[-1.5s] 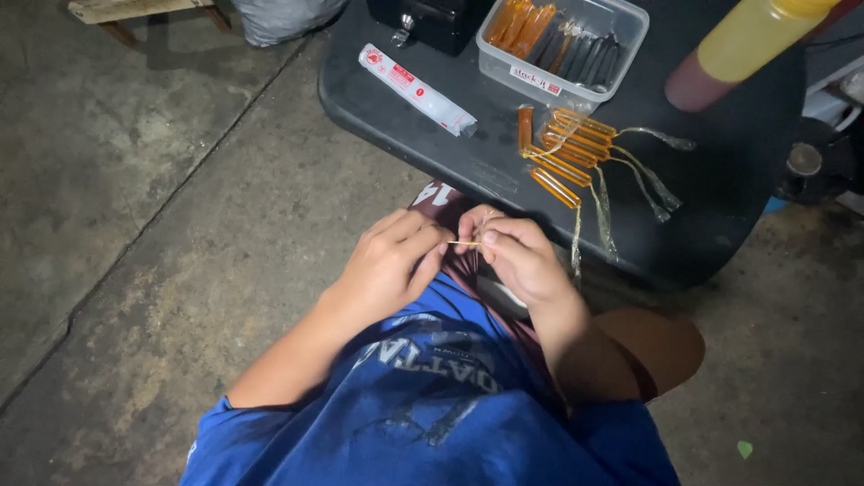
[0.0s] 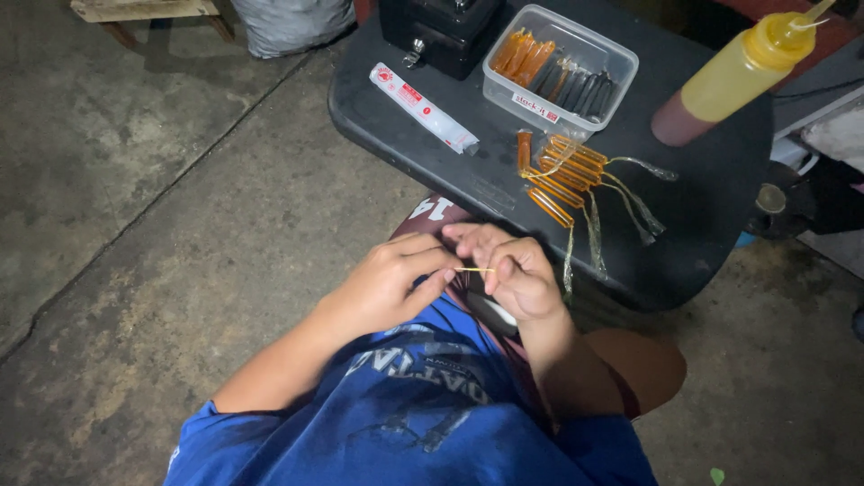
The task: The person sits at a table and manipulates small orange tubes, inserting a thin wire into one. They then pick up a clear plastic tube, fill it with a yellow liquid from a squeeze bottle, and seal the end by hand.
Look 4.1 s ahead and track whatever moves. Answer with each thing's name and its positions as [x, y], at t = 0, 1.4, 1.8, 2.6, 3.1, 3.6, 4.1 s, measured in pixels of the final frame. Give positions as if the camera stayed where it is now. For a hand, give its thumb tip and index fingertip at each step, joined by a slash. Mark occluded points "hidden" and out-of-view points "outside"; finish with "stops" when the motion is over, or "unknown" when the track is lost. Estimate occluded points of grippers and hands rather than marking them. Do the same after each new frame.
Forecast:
left hand: [451, 272]/[462, 273] [459, 286]/[471, 289] [451, 281]/[463, 285] [448, 278]/[457, 281] [445, 274]/[457, 276] [450, 276]/[462, 279] [443, 275]/[453, 278]
right hand: [503, 264]/[487, 296] [492, 271]/[497, 265] [502, 276]/[506, 270] [491, 259]/[488, 246] [498, 243]/[500, 241] [533, 255]/[527, 284] [500, 254]/[496, 246]

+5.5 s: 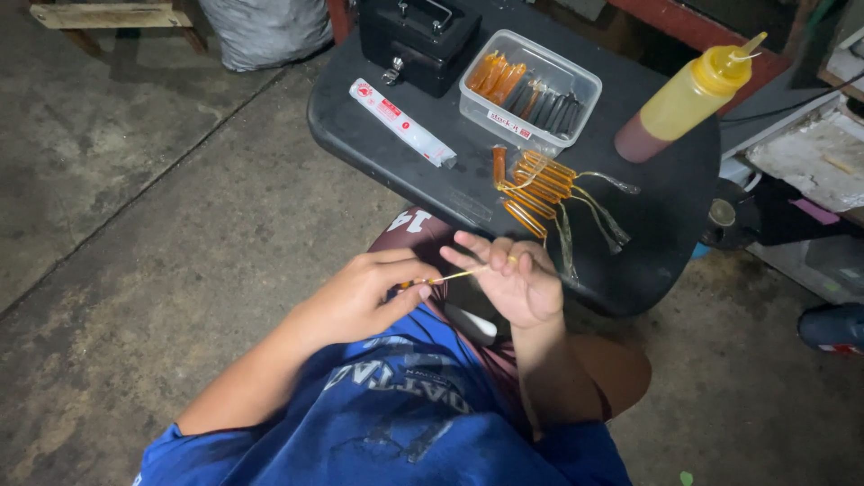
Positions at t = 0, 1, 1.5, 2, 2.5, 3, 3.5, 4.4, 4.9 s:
left hand: [427, 289]/[441, 287] [427, 285]/[439, 285] [429, 287]/[436, 287] [423, 283]/[433, 282] [419, 280]/[427, 279] [423, 286]/[429, 287] [423, 292]/[429, 295] [424, 290]/[430, 292] [429, 281]/[427, 269]
right hand: [526, 256]/[509, 279] [512, 255]/[509, 247] [527, 273]/[507, 295] [485, 241]/[483, 241] [493, 258]/[488, 267] [494, 278]/[469, 272] [459, 283]/[469, 284] [467, 292]/[461, 294] [455, 256]/[460, 277]

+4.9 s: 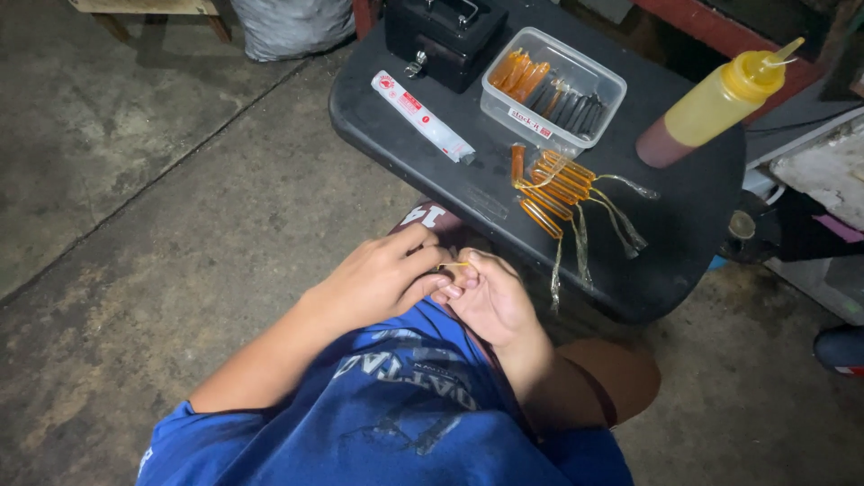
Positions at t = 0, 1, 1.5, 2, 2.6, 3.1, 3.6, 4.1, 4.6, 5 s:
orange-filled plastic tube with twisted clear tail: [445, 265] [455, 282] [456, 280] [450, 283] [443, 280] [447, 285] [438, 274] [434, 269] [443, 275] [445, 279]
left hand: [446, 278]/[445, 266] [446, 284]/[452, 285] [450, 287]/[448, 288] [442, 292]/[439, 295] [438, 284]/[440, 287] [444, 288]/[441, 296] [435, 279]/[428, 289] [433, 270]/[424, 281] [439, 279]/[430, 289] [443, 284]/[430, 292]
right hand: [472, 255]/[476, 276] [488, 304]/[465, 306] [479, 254]/[478, 251] [501, 264]/[490, 257] [520, 287]/[506, 311] [509, 286]/[499, 264] [490, 248]/[483, 247] [509, 270]/[497, 286] [500, 283]/[488, 273] [497, 264]/[500, 264]

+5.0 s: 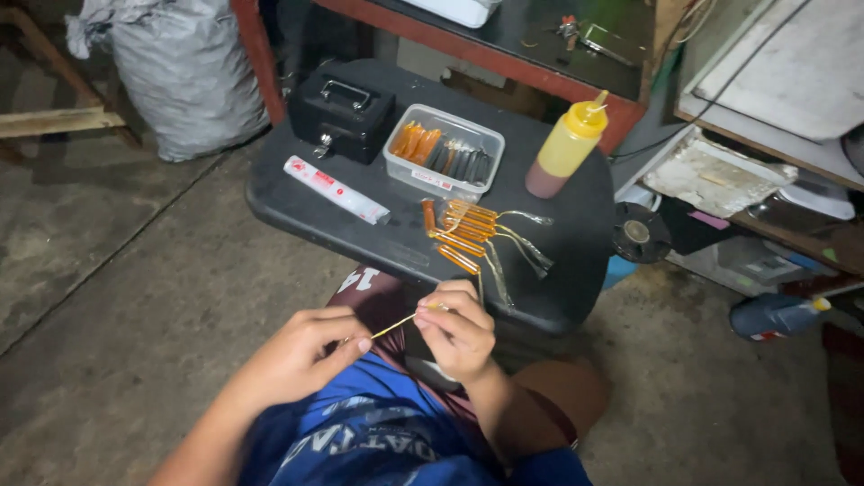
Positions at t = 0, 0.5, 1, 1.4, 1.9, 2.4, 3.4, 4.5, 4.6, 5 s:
orange-filled plastic tube with twisted clear tail: [373, 337] [384, 349] [373, 346] [363, 335] stops
left hand: [371, 342]/[363, 354] [383, 356]/[390, 365] [372, 351]/[364, 361] [360, 339]/[355, 351] [359, 336]/[353, 348] [364, 338]/[355, 351] [361, 333]/[352, 349] [360, 326]/[352, 340] [359, 328]/[352, 342] [362, 334]/[354, 346]
right hand: [417, 313]/[418, 313] [435, 312]/[430, 318] [441, 313]/[432, 312] [435, 313]/[444, 325] [417, 310]/[417, 301] [426, 294]/[424, 298] [448, 299]/[433, 314] [432, 326]/[420, 347] [432, 317]/[414, 334] [402, 310]/[404, 304]

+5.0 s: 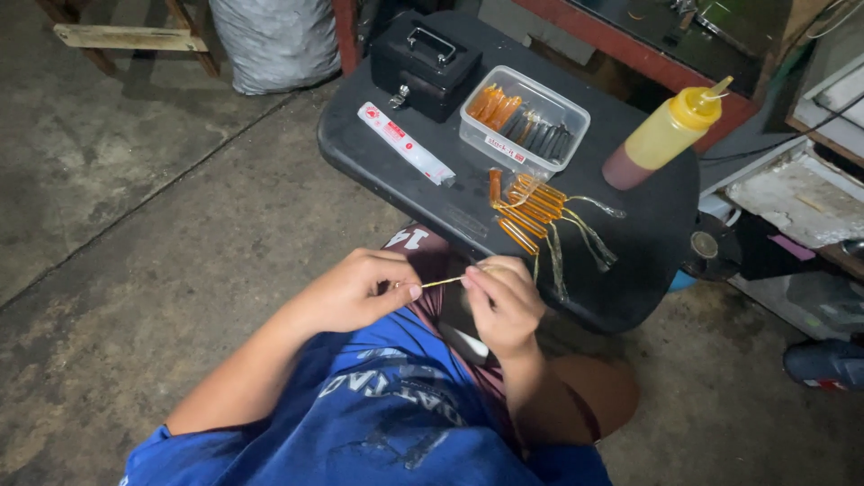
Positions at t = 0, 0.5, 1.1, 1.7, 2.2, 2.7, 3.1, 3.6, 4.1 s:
right hand: [462, 274]/[466, 269] [485, 278]/[477, 281] [467, 295]/[461, 278] [482, 273]/[472, 272] [499, 283]/[481, 308] [459, 269]/[462, 263] [480, 259]/[473, 258] [490, 273]/[484, 291] [473, 282]/[471, 276]

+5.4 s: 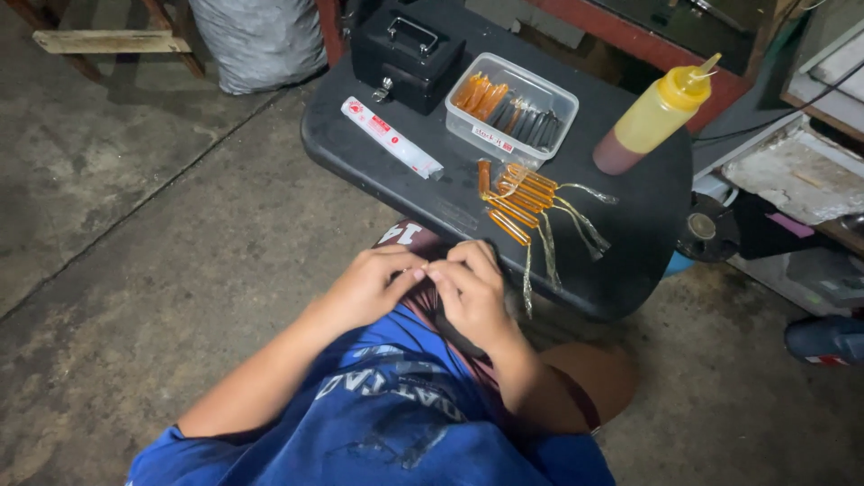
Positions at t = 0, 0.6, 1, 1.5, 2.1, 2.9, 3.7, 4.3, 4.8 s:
orange-filled plastic tube with twisted clear tail: [424, 267] [419, 265] [424, 265] [421, 276] [425, 266] [405, 298] [407, 302] [410, 303] [416, 306]
left hand: [424, 270]/[433, 273] [415, 260]/[419, 283] [422, 265]/[423, 283] [422, 268]/[415, 277] [418, 270]/[425, 264] [423, 264]/[428, 271] [419, 263]/[422, 266] [425, 272]/[433, 265] [438, 283]/[445, 277]
right hand: [435, 268]/[430, 272] [422, 274]/[425, 261] [424, 279]/[429, 250] [429, 276]/[409, 246] [429, 269]/[418, 250] [437, 260]/[432, 246] [429, 268]/[435, 267] [451, 252]/[456, 257] [452, 256]/[457, 258]

